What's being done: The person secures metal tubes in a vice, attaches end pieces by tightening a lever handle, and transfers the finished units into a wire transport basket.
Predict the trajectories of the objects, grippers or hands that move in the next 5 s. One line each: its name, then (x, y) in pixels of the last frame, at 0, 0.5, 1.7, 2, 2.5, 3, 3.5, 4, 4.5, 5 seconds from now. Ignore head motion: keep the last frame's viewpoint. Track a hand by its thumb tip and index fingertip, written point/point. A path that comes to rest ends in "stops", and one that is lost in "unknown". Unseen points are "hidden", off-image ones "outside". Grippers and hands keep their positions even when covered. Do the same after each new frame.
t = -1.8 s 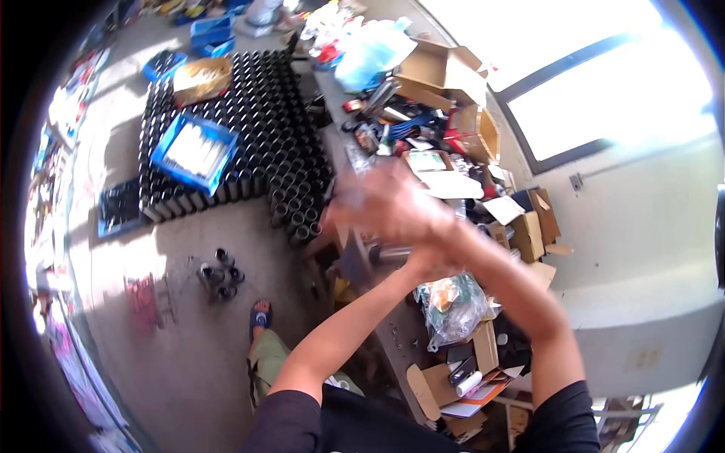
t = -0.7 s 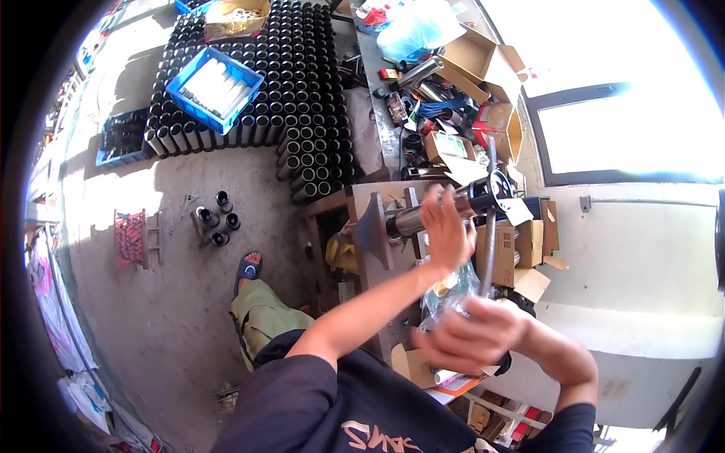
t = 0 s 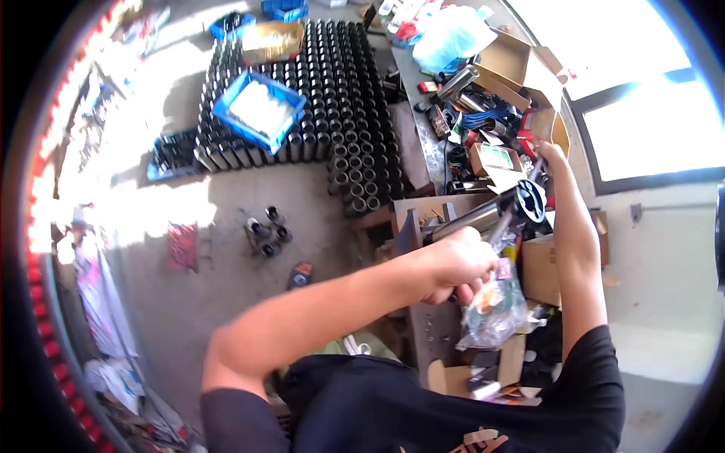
long metal lever bar: (518, 204) (491, 157) (507, 261) (500, 247) (485, 212) (482, 204) (503, 182) (514, 187) (516, 208) (521, 215)
left hand: (492, 265)/(488, 268) (451, 196)/(449, 178) (502, 138)/(482, 132) (512, 117)/(489, 121) (567, 177)/(558, 175) (382, 177)/(375, 199) (443, 202)/(419, 187) (432, 100)/(410, 94) (456, 124)/(443, 121) (456, 107)/(450, 94)
right hand: (537, 149)/(536, 150) (547, 134)/(545, 141) (537, 338)/(529, 332) (494, 318)/(489, 327) (371, 264)/(357, 290) (474, 232)/(490, 233) (554, 179)/(555, 183) (562, 248)/(569, 239) (559, 272)/(564, 269) (546, 302)/(549, 301)

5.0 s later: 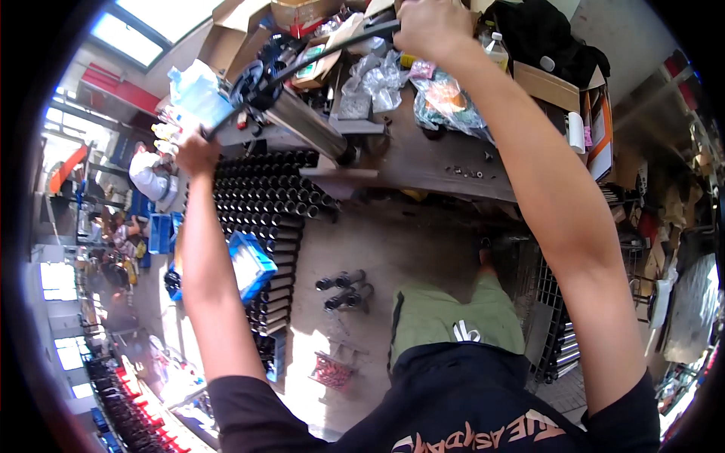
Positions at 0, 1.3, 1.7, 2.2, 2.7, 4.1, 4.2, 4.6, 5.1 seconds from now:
long metal lever bar: (297, 68) (450, 148) (424, 164) (425, 153) stops
steel tube with black end pieces: (300, 119) (356, 196) (334, 187) (335, 175) (343, 177) (338, 140) (334, 141) (326, 141) (317, 137)
left hand: (211, 129)/(204, 132) (314, 186)/(378, 190) (280, 173)/(342, 171) (288, 170)/(353, 157) (289, 153)/(348, 151) (293, 121)/(351, 119) (293, 121)/(351, 120) (282, 142)/(346, 125) (277, 133)/(329, 129)
right hand: (407, 34)/(415, 28) (465, 208)/(467, 218) (442, 215)/(444, 222) (438, 214)/(440, 218) (438, 213)/(442, 216) (461, 205)/(464, 211) (464, 208)/(466, 214) (496, 222)/(496, 227) (502, 233)/(505, 239)

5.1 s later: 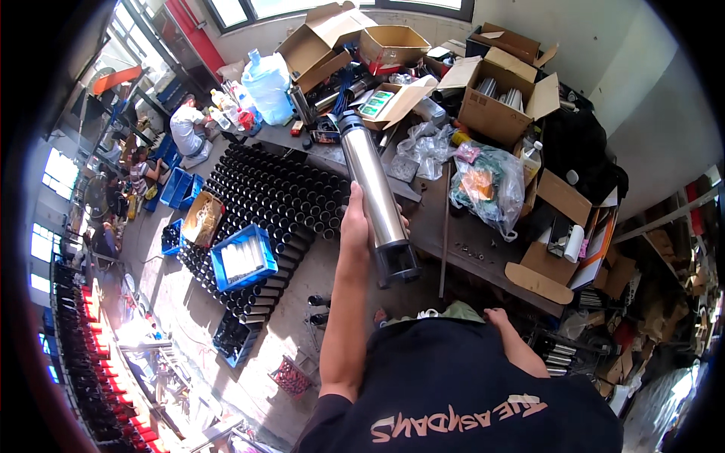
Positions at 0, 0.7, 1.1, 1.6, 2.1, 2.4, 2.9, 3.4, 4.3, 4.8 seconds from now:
steel tube with black end pieces: (376, 195) (360, 180) (366, 192) (373, 193) (373, 194) (378, 197) (357, 193) (443, 247) (531, 397) hidden
left hand: (351, 184)/(388, 195) (310, 201)/(360, 177) (337, 195)/(386, 176) (343, 186)/(385, 193) (348, 188)/(390, 178) (351, 189)/(394, 192) (333, 192)/(381, 178) (430, 243)/(454, 264) (448, 350)/(444, 345) (366, 341)/(359, 341)
right hand: (485, 307)/(485, 312) (484, 310)/(486, 313) (486, 303)/(488, 305) (483, 305)/(484, 308) (479, 314)/(484, 315) (481, 311)/(485, 313) (478, 309)/(481, 312) (436, 314)/(440, 289) (522, 390)/(520, 404) (530, 348)/(532, 347)

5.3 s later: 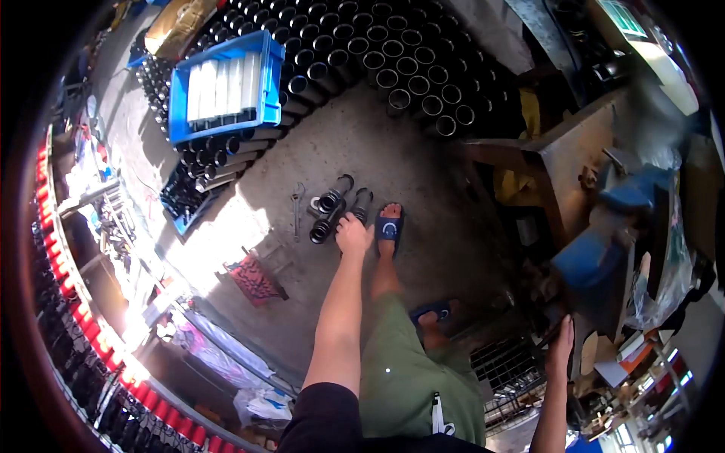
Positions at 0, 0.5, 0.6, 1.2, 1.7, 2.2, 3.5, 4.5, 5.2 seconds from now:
long metal lever bar: hidden (600, 278) (604, 275) (600, 335) (624, 345) (655, 360) hidden hidden hidden
steel tube with black end pieces: (359, 211) (399, 334) outside hidden hidden hidden hidden (703, 323) hidden
left hand: (371, 228)/(349, 220) (341, 398)/(342, 386) outside/(408, 434) unknown
right hand: (565, 318)/(557, 317) (549, 331)/(540, 335) (554, 330)/(545, 336) (554, 384)/(545, 389) (571, 400)/(564, 402) (604, 419)/(602, 417) unknown

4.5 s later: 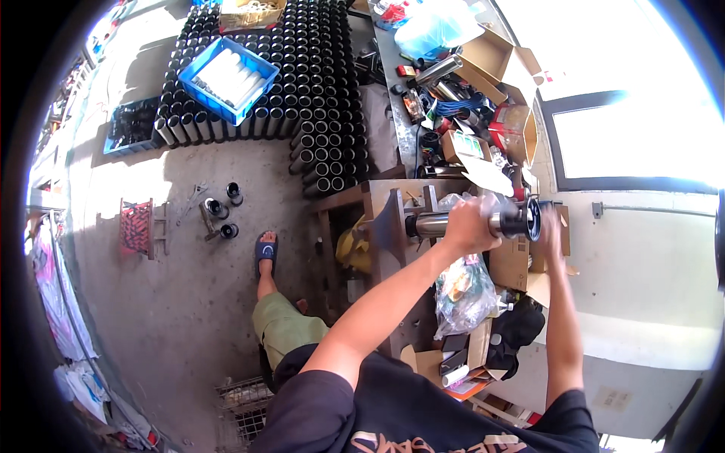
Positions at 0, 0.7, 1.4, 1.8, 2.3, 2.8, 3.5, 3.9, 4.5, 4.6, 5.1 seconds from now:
long metal lever bar: (546, 204) (510, 200) (502, 212) (491, 212) (488, 202) (481, 176) (489, 188) (483, 191) (524, 244) (537, 259) (441, 320)
steel tube with black end pieces: (467, 223) (470, 214) (470, 225) (482, 205) (485, 213) (485, 213) (485, 213) (485, 213) (451, 207) (436, 192) (433, 221)
left hand: (499, 239)/(496, 214) (497, 230)/(496, 202) (489, 226)/(480, 189) (470, 222)/(482, 200) (416, 202)/(400, 202) (451, 195)/(434, 184) (463, 99)/(446, 96) (453, 83)/(440, 78) (433, 213)/(457, 199) (425, 192)/(444, 165) (401, 214)/(445, 199)
right hand: (537, 230)/(538, 217) (463, 109)/(453, 103) (511, 311)/(515, 315) (446, 308)/(433, 322) (481, 230)/(490, 230) (524, 162)/(526, 167) (520, 249)/(521, 250) (509, 263)/(507, 266) (528, 264)/(528, 263) (540, 284)/(544, 283) (413, 368)/(401, 373)

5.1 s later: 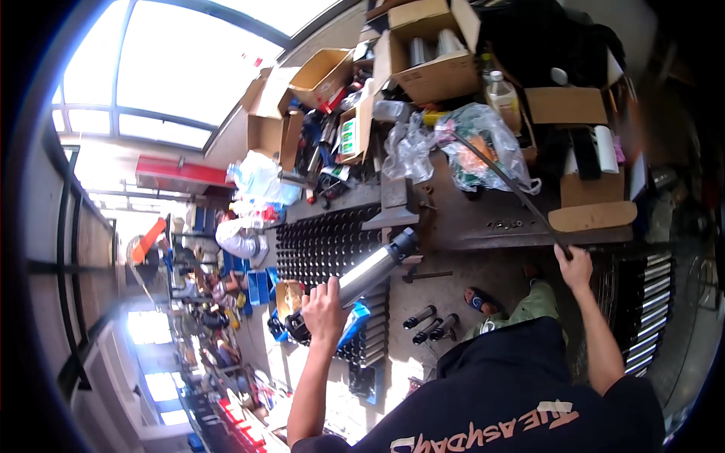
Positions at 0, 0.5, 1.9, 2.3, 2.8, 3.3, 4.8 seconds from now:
long metal lever bar: (512, 190) (484, 213) (439, 218) (400, 241) (399, 252) (361, 302) (316, 199)
steel tube with black end pieces: (353, 283) (380, 311) (352, 241) (346, 247) (351, 247) (342, 252) (342, 252)
left hand: (352, 304)/(334, 283) (385, 340)/(402, 328) (368, 221)/(350, 216) (356, 231)/(344, 221) (362, 235)/(352, 211) (365, 299)/(378, 297) (284, 218)/(276, 224)
right hand: (556, 245)/(564, 254) (521, 261)/(533, 276) (536, 257)/(559, 266) (473, 307)/(502, 303) (425, 358)/(448, 370) (361, 349)/(365, 352) (393, 169)/(402, 150)

